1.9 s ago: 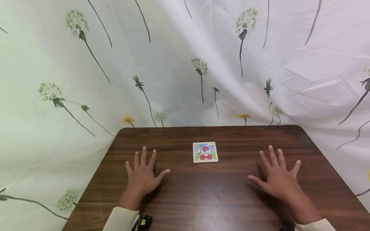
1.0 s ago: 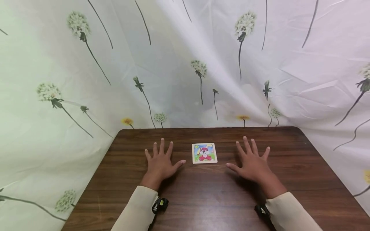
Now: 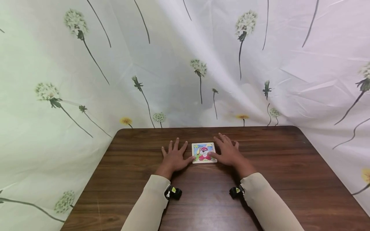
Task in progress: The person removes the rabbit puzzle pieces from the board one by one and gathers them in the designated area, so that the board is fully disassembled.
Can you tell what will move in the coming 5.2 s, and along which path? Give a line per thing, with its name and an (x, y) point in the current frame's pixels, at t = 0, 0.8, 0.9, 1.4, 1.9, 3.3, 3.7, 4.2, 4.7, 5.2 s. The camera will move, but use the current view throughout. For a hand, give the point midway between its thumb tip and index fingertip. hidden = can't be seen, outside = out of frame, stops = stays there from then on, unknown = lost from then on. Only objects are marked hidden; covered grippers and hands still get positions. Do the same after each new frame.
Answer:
right hand: (204, 145) (192, 152) (192, 151) (192, 152) (192, 148) (187, 147) (188, 147) (187, 147) (188, 147) (189, 145)

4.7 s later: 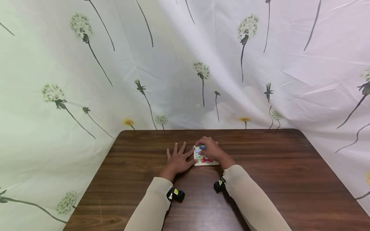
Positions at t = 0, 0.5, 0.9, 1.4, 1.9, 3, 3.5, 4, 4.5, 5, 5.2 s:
blue and green corner puzzle piece: (202, 148) (203, 147) (204, 147) (214, 147) (218, 147) (220, 149) (220, 150) (220, 150) hidden hidden hidden
right hand: (190, 149) (191, 146) (196, 146) (207, 146) (211, 146) (213, 147) (214, 147) (213, 146) (205, 146) (197, 147) (196, 149)

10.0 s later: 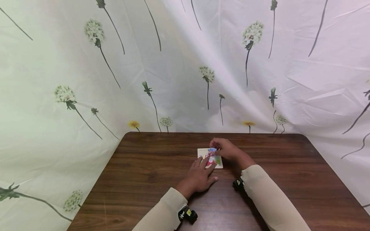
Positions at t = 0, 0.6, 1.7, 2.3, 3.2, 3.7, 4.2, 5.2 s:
blue and red edge puzzle piece: (212, 151) (220, 152) (234, 151) (234, 152) (233, 151) (233, 152) (233, 151) hidden
right hand: (204, 151) (213, 150) (226, 149) (225, 152) (225, 151) (225, 150) (223, 149) (209, 153)

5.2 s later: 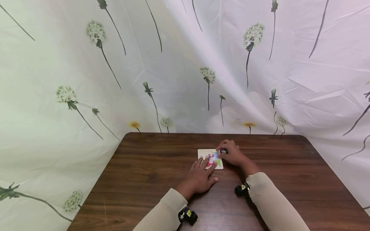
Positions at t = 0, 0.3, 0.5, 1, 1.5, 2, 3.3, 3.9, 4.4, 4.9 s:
blue and yellow corner puzzle piece: (216, 154) (216, 154) (216, 154) (217, 154) (217, 153) (216, 152) (223, 151) (233, 150) (240, 151) (243, 153)
right hand: (210, 153) (207, 154) (206, 155) (206, 155) (206, 155) (206, 152) (214, 149) (225, 149) (232, 150) (235, 151)

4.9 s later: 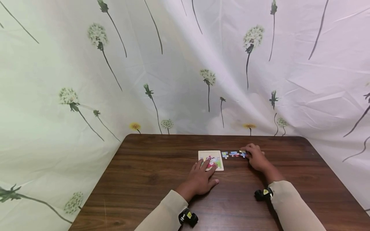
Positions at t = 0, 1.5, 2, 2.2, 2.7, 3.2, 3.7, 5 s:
right hand: (235, 152) (235, 154) (234, 151) (231, 149) (212, 151) (201, 155) (197, 158) (199, 158)

